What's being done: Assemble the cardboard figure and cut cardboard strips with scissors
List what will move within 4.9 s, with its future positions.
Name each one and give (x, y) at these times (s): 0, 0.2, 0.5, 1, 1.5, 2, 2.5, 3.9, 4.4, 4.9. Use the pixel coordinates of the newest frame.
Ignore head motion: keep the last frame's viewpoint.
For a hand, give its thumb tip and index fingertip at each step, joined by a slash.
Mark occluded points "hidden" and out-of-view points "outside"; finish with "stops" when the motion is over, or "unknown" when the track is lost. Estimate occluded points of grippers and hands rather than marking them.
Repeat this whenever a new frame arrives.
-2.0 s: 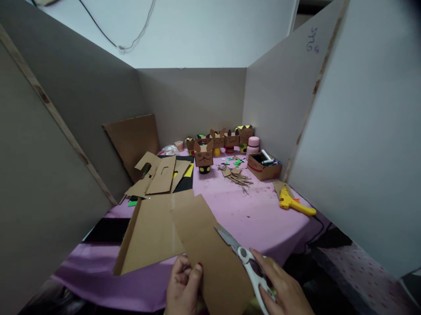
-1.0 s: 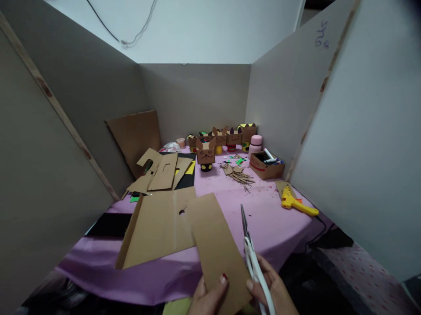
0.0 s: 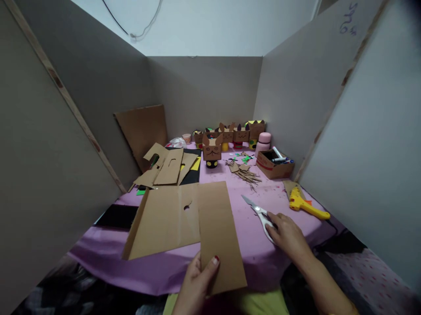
rectangular cardboard strip: (220, 236) (222, 239) (232, 249) (245, 251) (233, 251) (213, 246) (211, 258) (222, 272) (212, 272) (203, 274)
left hand: (217, 255)/(218, 244) (215, 249)/(221, 246) (221, 254)/(228, 256) (217, 255)/(220, 250) (202, 248)/(204, 238) (210, 256)/(217, 260) (225, 280)/(233, 293) (200, 264)/(201, 240) (213, 272)/(212, 258) (201, 270)/(196, 257)
right hand: (270, 225)/(265, 216) (272, 221)/(267, 217) (242, 248)/(234, 243) (234, 266)/(229, 270) (266, 251)/(266, 237) (249, 262)/(250, 253) (255, 270)/(245, 268) (252, 304)/(232, 275) (265, 236)/(259, 231) (271, 229)/(270, 220)

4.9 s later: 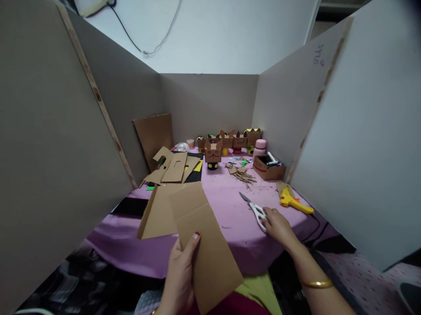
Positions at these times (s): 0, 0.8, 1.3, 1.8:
white-handled scissors: (256, 210) (251, 242) (243, 247) hidden
rectangular cardboard strip: (203, 240) (196, 241) (204, 248) hidden
left hand: (202, 235)/(198, 230) (208, 247)/(202, 234) (197, 238)/(200, 230) unknown
right hand: (261, 219)/(261, 213) (235, 265)/(246, 243) (233, 281)/(240, 254) unknown

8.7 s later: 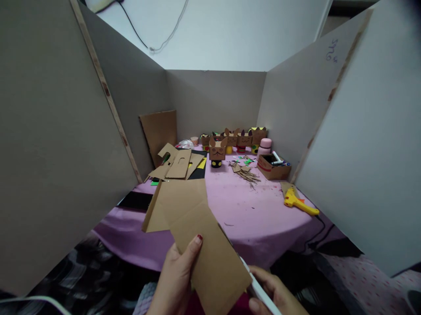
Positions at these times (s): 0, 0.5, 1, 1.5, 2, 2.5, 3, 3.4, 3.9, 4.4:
white-handled scissors: (250, 274) (252, 271) (252, 267) (250, 262) (251, 263) (250, 257) (246, 250) (246, 250) (246, 242) (245, 243)
rectangular cardboard strip: (205, 247) (207, 247) (211, 248) (216, 249) (217, 249) (220, 249) (221, 248) (221, 248) (223, 248) (224, 250)
left hand: (205, 236)/(205, 229) (209, 239)/(207, 234) (212, 243)/(214, 237) (207, 233)/(208, 223) (209, 233)/(209, 223) (210, 233)/(209, 223) (210, 230)/(213, 222) (210, 230)/(211, 224) (210, 220)/(211, 215) (210, 220)/(213, 217)
right hand: (255, 310)/(237, 269) (257, 306)/(235, 268) (252, 296)/(236, 261) (251, 295)/(233, 259) (251, 295)/(233, 255) (245, 293)/(233, 257) (249, 274)/(233, 247) (245, 268)/(231, 249) (243, 261)/(232, 239) (240, 263)/(231, 238)

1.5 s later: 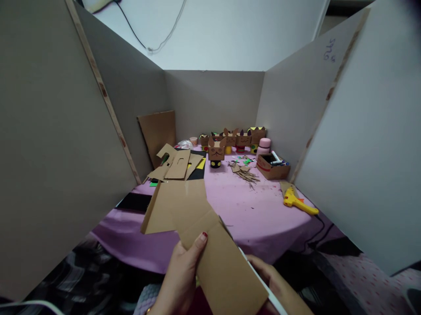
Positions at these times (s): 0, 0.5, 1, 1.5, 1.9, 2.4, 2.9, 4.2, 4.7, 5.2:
white-handled scissors: (250, 263) (251, 265) (250, 258) (246, 252) (246, 251) (246, 243) (244, 245) (240, 230) stops
rectangular cardboard strip: (216, 250) (216, 250) (220, 250) (220, 249) (220, 249) (223, 249) (223, 251) (227, 251) stops
left hand: (206, 234)/(208, 224) (209, 234)/(208, 224) (210, 235)/(208, 224) (209, 231)/(212, 223) (209, 232)/(210, 225) (210, 221)/(210, 215) (210, 221)/(212, 218) (214, 224)/(217, 218) stops
right hand: (251, 297)/(233, 260) (250, 297)/(233, 256) (245, 295)/(233, 258) (249, 276)/(232, 248) (245, 270)/(230, 250) (243, 263)/(231, 240) (240, 264)/(231, 239) (232, 249)/(226, 224) (231, 250)/(227, 227) (233, 245)/(226, 225)

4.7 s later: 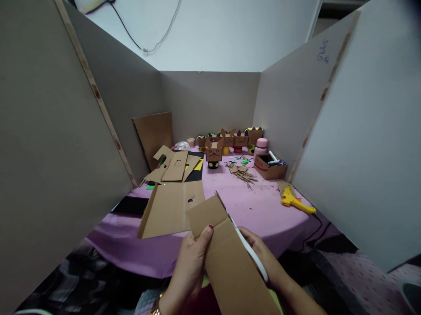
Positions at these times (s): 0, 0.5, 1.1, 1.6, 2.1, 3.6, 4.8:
white-handled scissors: (238, 232) (238, 232) (246, 210) (251, 207) (260, 206) stops
rectangular cardboard strip: (227, 254) (228, 255) (221, 253) (208, 235) (202, 223) (199, 157) (217, 182)
left hand: (213, 226)/(217, 220) (215, 227)/(218, 221) (209, 225)/(210, 223) (192, 218)/(191, 212) (191, 222)/(189, 214) (195, 152)/(194, 153) (213, 171)/(214, 174)
right hand: (230, 254)/(225, 230) (232, 248)/(225, 228) (244, 219)/(245, 210) (256, 210)/(256, 204) (264, 202)/(264, 197) (226, 191)/(223, 192) (235, 185)/(235, 181)

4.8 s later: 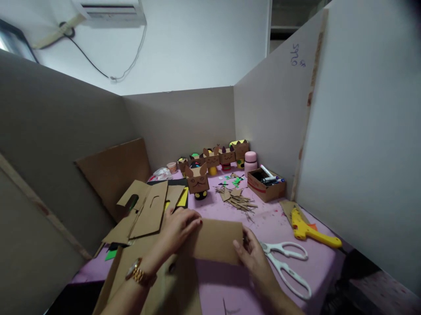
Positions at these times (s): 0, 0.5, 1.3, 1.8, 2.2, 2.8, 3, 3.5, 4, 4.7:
white-handled scissors: (275, 256) (275, 256) (275, 256) (275, 256) (275, 256) (275, 256) (275, 256) (275, 256) (275, 256) (304, 301)
rectangular cardboard strip: (209, 238) (223, 260) (218, 314) (213, 310) outside outside outside outside outside (187, 310)
left hand: (201, 221)/(202, 222) (170, 258)/(177, 263) outside/(221, 313) outside/(209, 302) outside outside outside outside/(188, 300) outside outside
right hand: (235, 240)/(234, 227) (259, 271)/(251, 251) outside outside outside outside outside outside (288, 292)/(282, 267) outside/(291, 306)

